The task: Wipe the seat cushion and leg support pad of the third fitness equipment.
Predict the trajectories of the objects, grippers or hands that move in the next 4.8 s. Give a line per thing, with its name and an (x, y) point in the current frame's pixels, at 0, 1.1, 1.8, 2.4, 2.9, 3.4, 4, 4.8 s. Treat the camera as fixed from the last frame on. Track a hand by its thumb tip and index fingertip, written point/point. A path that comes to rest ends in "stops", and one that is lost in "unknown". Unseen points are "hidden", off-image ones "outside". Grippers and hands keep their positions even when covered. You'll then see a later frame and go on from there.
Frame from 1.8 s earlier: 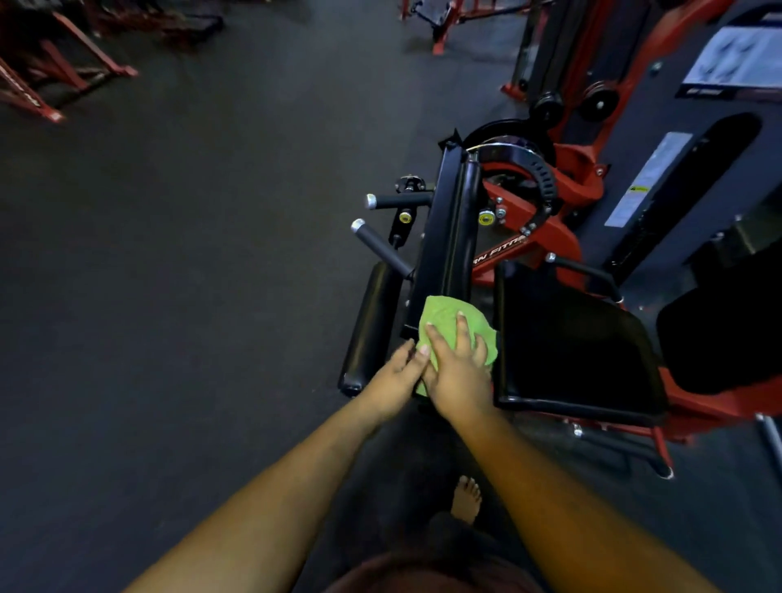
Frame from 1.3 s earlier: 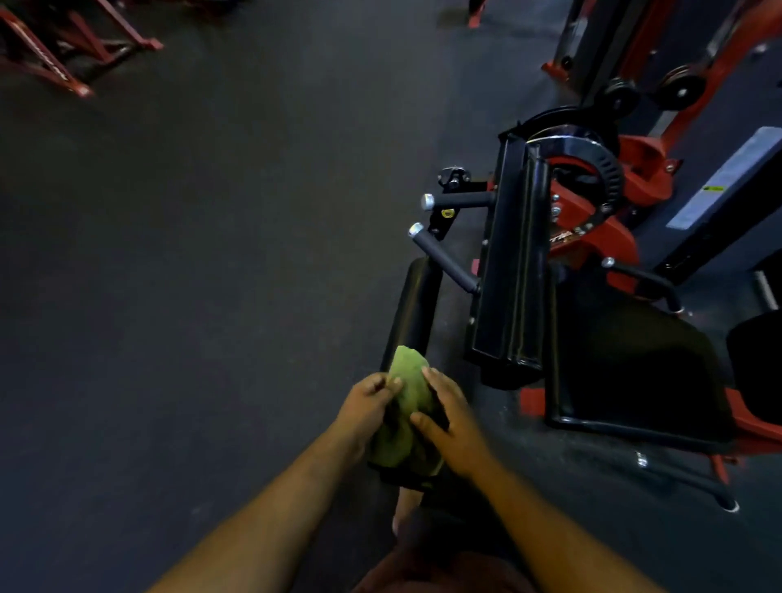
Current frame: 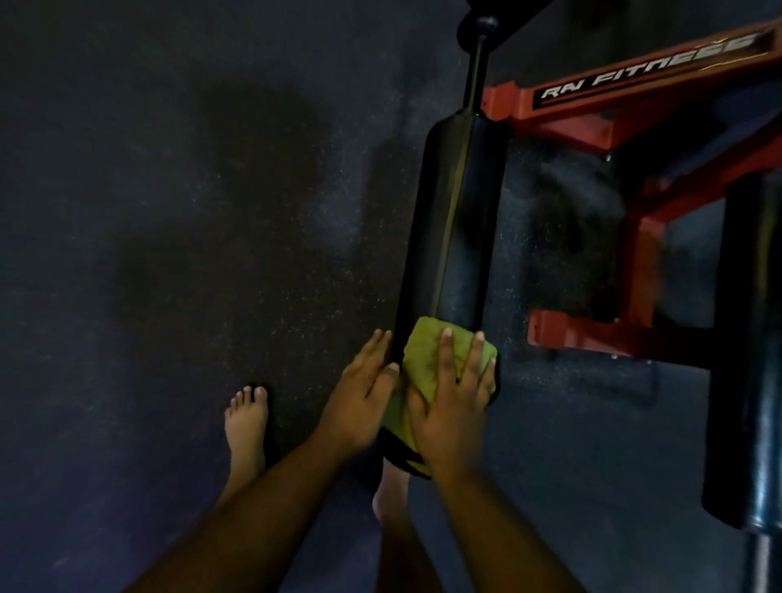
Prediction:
green microfiber cloth: (440, 385) (472, 314) (462, 269) (466, 221) (449, 349) (442, 416) (442, 372) (460, 301)
left hand: (394, 362)/(389, 331) (439, 283)/(415, 271) (446, 258)/(412, 245) (440, 260)/(415, 252) (441, 280)/(413, 271) (426, 352)/(399, 322) (401, 361)/(383, 336) (430, 324)/(405, 295)
right hand: (406, 380)/(452, 331) (435, 335)/(466, 289) (445, 271)/(458, 227) (459, 216)/(482, 170) (443, 362)/(470, 309) (427, 423)/(461, 381) (409, 385)/(427, 330) (436, 319)/(471, 274)

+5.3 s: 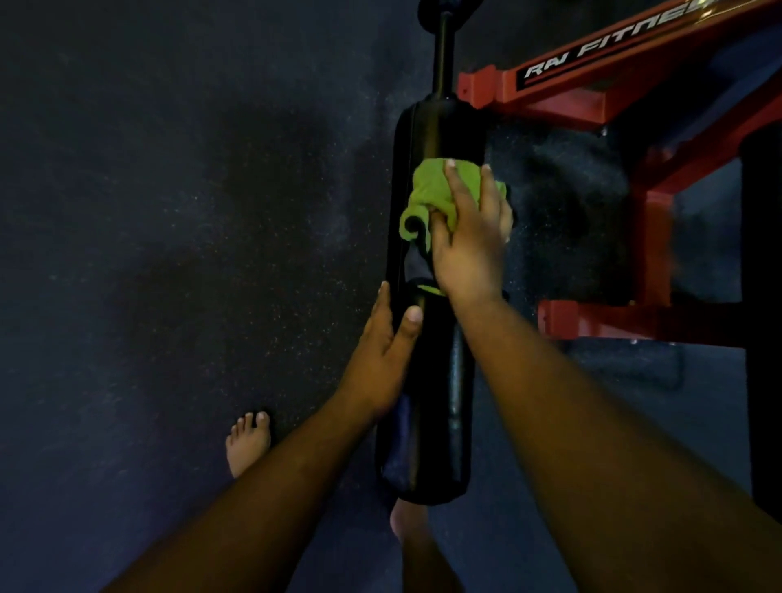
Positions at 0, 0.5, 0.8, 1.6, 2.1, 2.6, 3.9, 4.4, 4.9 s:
green microfiber cloth: (450, 214) (455, 175) (448, 243) (451, 362) outside hidden hidden hidden hidden
left hand: (415, 307)/(386, 279) (420, 264)/(388, 238) (419, 267)/(390, 253) (405, 362)/(370, 330) outside/(431, 576) unknown
right hand: (433, 216)/(449, 168) (449, 174)/(481, 134) (439, 259)/(461, 208) (417, 425)/(426, 364) outside unknown

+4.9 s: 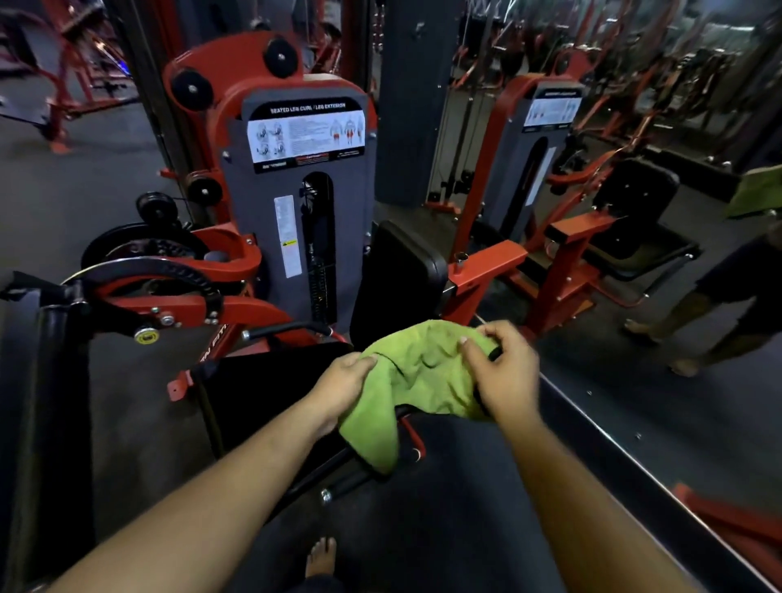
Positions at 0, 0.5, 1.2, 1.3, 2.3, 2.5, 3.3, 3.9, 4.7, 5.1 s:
green microfiber cloth: (415, 379) (399, 350) (409, 259) (419, 261) (380, 275) (369, 305) (364, 312) (403, 267) (409, 266) (403, 261)
left hand: (377, 357)/(381, 373) (400, 344)/(407, 336) (395, 275)/(391, 278) (399, 283)/(397, 296) (399, 331)/(374, 337) (395, 349)/(374, 357) (401, 331)/(387, 335) (421, 308)/(403, 301) (414, 322)/(390, 307) (413, 319)/(390, 307)
right hand: (465, 341)/(474, 337) (431, 320)/(429, 309) (399, 257)/(401, 227) (403, 288)/(399, 253) (370, 304)/(353, 277) (362, 332)/(346, 308) (366, 314)/(358, 305) (393, 295)/(389, 251) (392, 308)/(384, 267) (390, 296)/(374, 271)

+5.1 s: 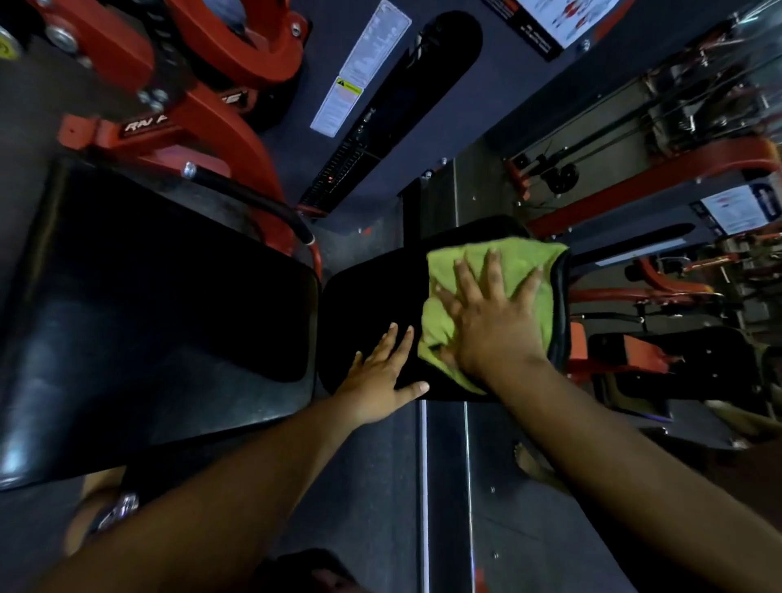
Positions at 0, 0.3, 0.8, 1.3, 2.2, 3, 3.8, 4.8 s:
green microfiber cloth: (492, 311) (480, 278) (449, 271) (395, 293) (403, 347) (507, 347) (367, 285) (466, 343)
left hand: (426, 383)/(410, 328) (423, 378)/(404, 325) (397, 386)/(369, 332) (360, 383)/(334, 350) (350, 390)/(325, 348) (444, 370)/(434, 300) (347, 390)/(329, 358) (384, 387)/(372, 326)
right hand: (429, 342)/(438, 277) (419, 306)/(426, 244) (396, 301)/(402, 243) (351, 322)/(354, 271) (370, 396)/(368, 347) (459, 377)/(485, 311) (328, 308)/(333, 268) (427, 386)/(431, 325)

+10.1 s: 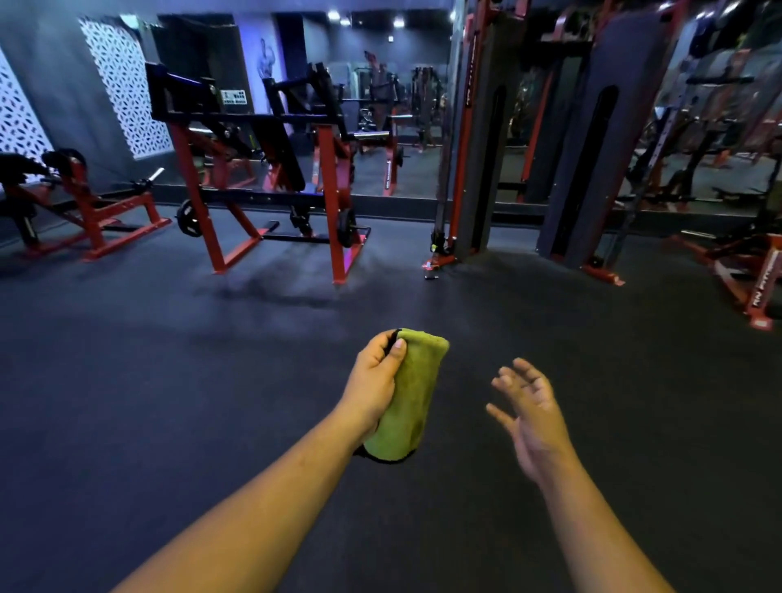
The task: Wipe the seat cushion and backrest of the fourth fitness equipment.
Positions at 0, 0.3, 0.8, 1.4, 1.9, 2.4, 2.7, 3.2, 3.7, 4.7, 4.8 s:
green microfiber cloth: (404, 394) (424, 315) (413, 247) (424, 218) (412, 189) (411, 167) (413, 161) (404, 157) (395, 159) (371, 150) (367, 149)
left hand: (403, 341)/(411, 335) (395, 271)/(404, 269) (394, 243)/(392, 245) (406, 229)/(394, 226) (406, 181)/(406, 181) (404, 155)/(404, 160) (405, 158)/(404, 162) (397, 155)/(399, 156) (389, 157)/(389, 157) (366, 151)/(365, 151) (361, 150)/(361, 150)
right hand: (498, 375)/(513, 360) (447, 293)/(445, 297) (429, 226)/(429, 229) (425, 212)/(426, 208) (416, 187)/(416, 183) (419, 163)/(421, 167) (421, 154)/(421, 154) (411, 151)/(412, 150) (399, 154)/(400, 154) (372, 145)/(369, 143) (368, 144)/(365, 142)

